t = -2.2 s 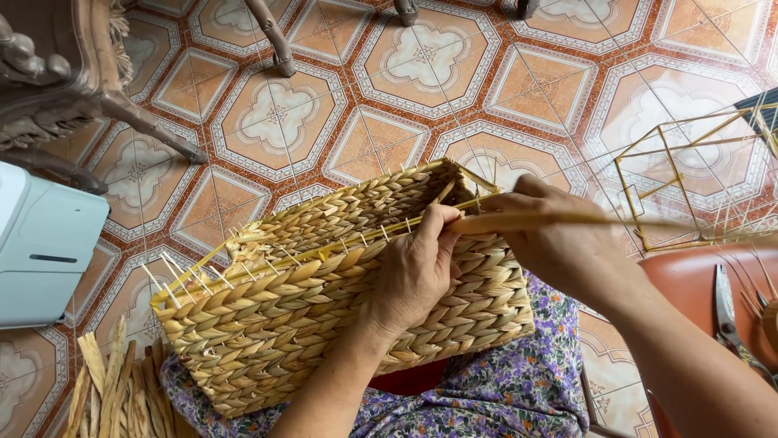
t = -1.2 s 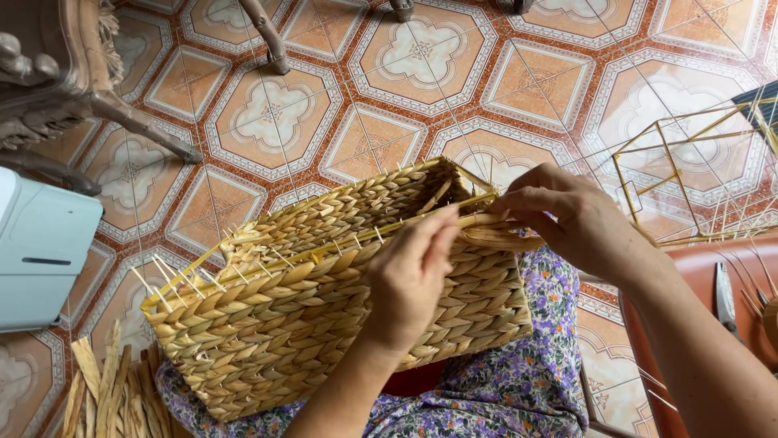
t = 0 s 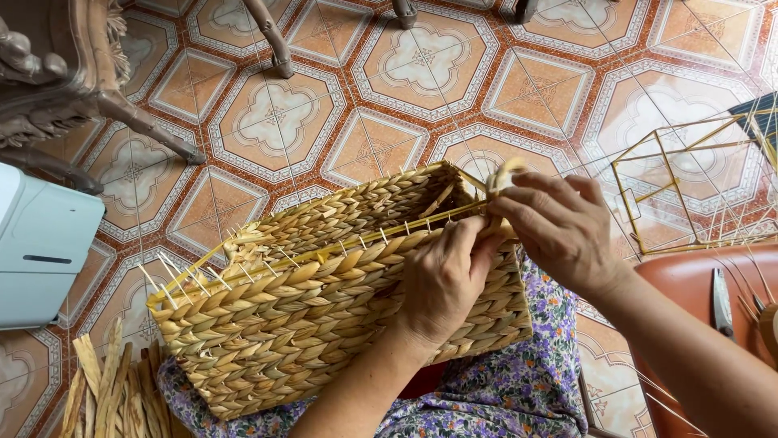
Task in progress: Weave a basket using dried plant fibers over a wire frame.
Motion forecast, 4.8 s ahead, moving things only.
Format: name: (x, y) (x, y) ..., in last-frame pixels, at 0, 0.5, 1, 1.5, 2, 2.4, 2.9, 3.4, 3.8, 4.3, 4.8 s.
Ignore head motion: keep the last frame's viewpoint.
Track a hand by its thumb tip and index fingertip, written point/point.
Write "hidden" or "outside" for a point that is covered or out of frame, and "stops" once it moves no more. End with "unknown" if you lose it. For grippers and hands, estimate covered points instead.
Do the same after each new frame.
long thick dried fiber strand: (507, 173) (474, 139) (458, 141) (444, 157) (429, 181) (431, 178) (446, 110) (451, 168) (527, 203) (630, 207) (665, 194)
thin dried fiber strand: hidden (513, 234) (518, 231) (506, 235) (535, 261) (531, 251) (541, 265) (562, 286) (562, 291) (555, 285) (502, 190)
left hand: (496, 238)/(483, 224) (493, 234)/(483, 211) (496, 220)/(481, 224) (485, 218)/(459, 189) (474, 224)/(459, 210) (447, 210)/(462, 182) (444, 215)/(461, 194) (447, 212)/(463, 193) (443, 217)/(460, 188) (470, 214)/(476, 177) (513, 197)/(500, 177)
right hand: (501, 216)/(490, 199) (518, 214)/(508, 210) (504, 204)/(488, 202) (498, 204)/(491, 204) (509, 203)/(501, 201) (515, 198)/(508, 187) (519, 202)/(509, 191) (545, 195)/(531, 182) (571, 192)/(560, 186) (552, 243)/(528, 242) (505, 187)/(505, 180)

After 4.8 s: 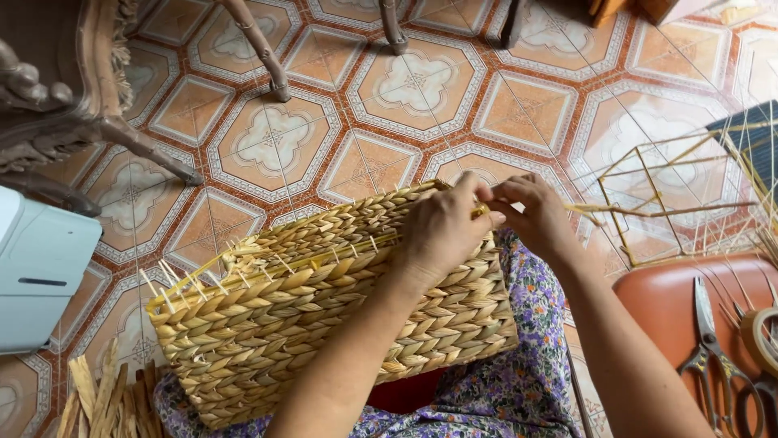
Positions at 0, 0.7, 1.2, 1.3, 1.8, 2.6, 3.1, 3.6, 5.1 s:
woven basket on wire frame: (337, 302) (397, 276) (392, 325) (395, 320) (323, 385) (309, 401) (319, 375) (299, 400) (317, 406)
long thick dried fiber strand: (632, 212) (407, 223) (381, 429) outside outside outside outside outside outside
thin dried fiber strand: (489, 209) (344, 156) (346, 327) (345, 343) (351, 417) (289, 418) (319, 350) (351, 379) (330, 399)
left hand: (498, 215)/(486, 197) (255, 246)/(235, 232) (223, 388)/(213, 378) (242, 401)/(227, 391) (262, 429)/(234, 434) outside/(214, 435) (230, 395)/(229, 396) (215, 437)/(224, 430) (254, 435)/(264, 427)
right hand: (491, 206)/(491, 200) (567, 210)/(524, 183) (529, 346)/(542, 292) (531, 348)/(543, 297) (541, 368)/(519, 337) outside/(263, 430) (296, 426)/(252, 405) (388, 361)/(372, 339) (366, 389)/(367, 362)

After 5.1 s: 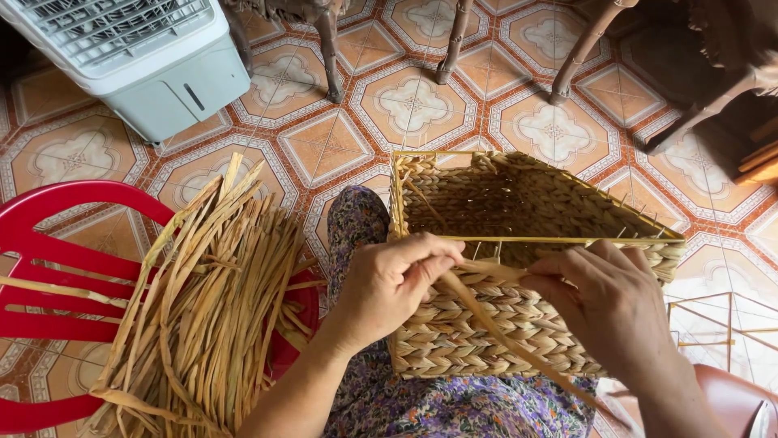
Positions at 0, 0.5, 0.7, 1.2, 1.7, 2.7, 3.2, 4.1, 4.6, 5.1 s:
woven basket on wire frame: (523, 265) (530, 259) (525, 265) (525, 262) (531, 265) (528, 265) (528, 266) (515, 248) stops
long thick dried fiber strand: (511, 344) (507, 306) (560, 267) (481, 250) (520, 255) hidden hidden (572, 338) (561, 324) (635, 284)
thin dried fiber strand: (511, 274) (501, 269) (507, 280) (522, 309) (538, 341) (510, 261) (528, 280) (536, 271) (522, 281) (569, 307)
left hand: (449, 263)/(457, 262) (440, 267)/(435, 239) (461, 272)/(451, 249) (455, 254)/(452, 254) (481, 264)/(483, 251) (485, 271)/(484, 258) (480, 277)/(476, 256) (470, 286)/(471, 275) stops
right hand: (525, 287)/(538, 268) (515, 348)/(503, 328) (545, 290)/(531, 261) (474, 275)/(476, 258) (539, 266)/(560, 248) (530, 266)/(538, 259) (558, 292)/(560, 261) (706, 345)/(626, 319) (572, 285)/(560, 287) (485, 255)/(460, 258)

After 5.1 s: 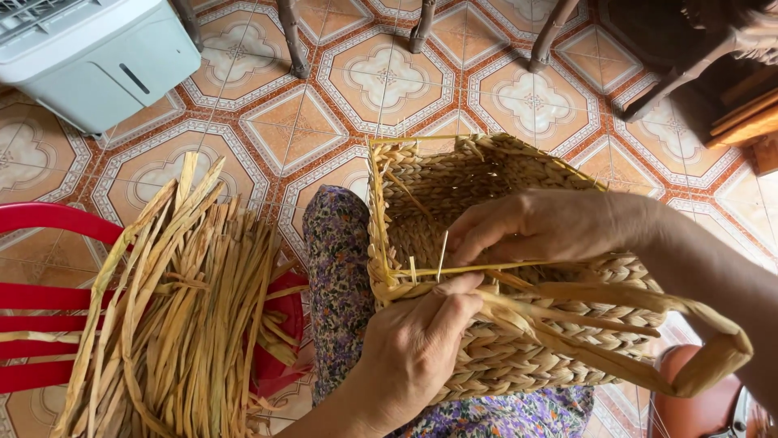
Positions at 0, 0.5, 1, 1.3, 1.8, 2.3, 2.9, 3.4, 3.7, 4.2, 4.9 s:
woven basket on wire frame: (511, 265) (523, 275) (526, 269) (532, 269) (534, 269) (534, 269) (531, 274) (530, 271) stops
long thick dried fiber strand: (656, 302) (506, 223) (500, 227) (512, 251) (585, 288) (571, 275) (417, 291) (385, 363) (478, 401) (506, 379) (502, 378)
thin dried fiber strand: (577, 320) (596, 325) (584, 310) (586, 310) (598, 317) (594, 312) (571, 308) (517, 268) (479, 246) (440, 183) (467, 235)
left hand: (469, 307)/(468, 301) (473, 314)/(472, 307) (469, 301)/(471, 285) (461, 291)/(456, 270) (541, 305)/(539, 273) (510, 277)/(496, 243) (261, 285)/(291, 207) (439, 303)/(441, 288) (495, 357)/(505, 334) (459, 295)/(463, 256) (460, 291)/(469, 265)
right hand: (483, 270)/(456, 273) (550, 103)/(517, 83) (493, 197)/(482, 193) (496, 258)/(492, 253) (553, 251)/(500, 235) (541, 187)/(514, 172) (545, 231)/(534, 220) (520, 283)/(523, 241) (476, 249)/(466, 222) (463, 218)/(444, 200) (473, 231)/(454, 223)

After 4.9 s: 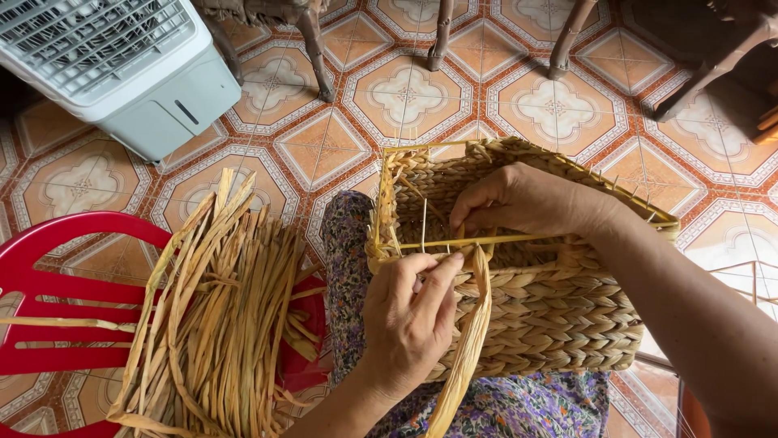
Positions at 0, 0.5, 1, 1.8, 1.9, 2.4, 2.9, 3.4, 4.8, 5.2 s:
long thick dried fiber strand: (468, 347) (467, 350) (497, 355) (497, 355) (497, 355) (497, 355) (371, 296) (381, 303) (326, 287) hidden
thin dried fiber strand: (458, 231) (455, 250) (451, 260) (423, 256) (414, 254) (412, 266) (445, 310) (492, 311) (430, 318) (405, 295)
left hand: (450, 281)/(454, 255) (454, 274)/(452, 260) (440, 272)/(437, 265) (451, 250)/(449, 241) (444, 249)/(445, 242) (427, 267)/(430, 263) (444, 265)/(444, 250) (463, 264)/(458, 252) (448, 307)/(436, 275) (431, 285)/(422, 272)
right hand: (464, 227)/(447, 221) (459, 237)/(445, 237) (461, 238)/(449, 232) (478, 270)/(463, 234) (478, 264)/(465, 232) (485, 259)/(474, 226) (463, 242)/(469, 227) (467, 235)/(468, 222) (455, 263)/(456, 250) (452, 246)/(457, 238)

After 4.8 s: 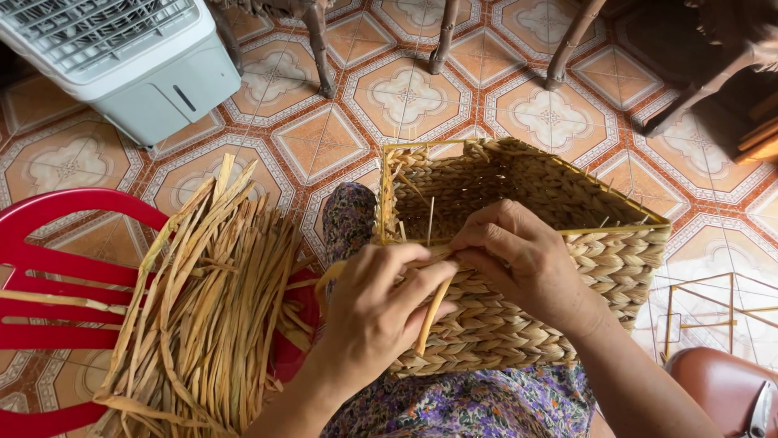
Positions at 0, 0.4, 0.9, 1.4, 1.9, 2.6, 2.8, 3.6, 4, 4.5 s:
woven basket on wire frame: (515, 255) (514, 253) (514, 253) (510, 253) (502, 249) (464, 223) stops
long thick dried fiber strand: (334, 274) hidden hidden hidden (390, 336) (424, 310) stops
thin dried fiber strand: (433, 310) (408, 287) (400, 273) (447, 218) (431, 226) (411, 236) stops
left hand: (452, 300)/(443, 268) (436, 278)/(428, 265) (425, 275)/(413, 246) (433, 242)/(427, 227) (398, 260)/(379, 252) (203, 252)/(205, 251) (202, 240)/(205, 238) (239, 247)/(228, 245) (210, 242)/(210, 246) (245, 229)/(246, 226)
right hand: (460, 257)/(463, 244) (458, 241)/(463, 233) (442, 260)/(439, 240) (451, 242)/(452, 232) (426, 251)/(425, 237) (517, 243)/(515, 251) (520, 244)/(514, 248) (493, 250)/(487, 247) (500, 250)/(494, 251) (491, 254)/(484, 250)

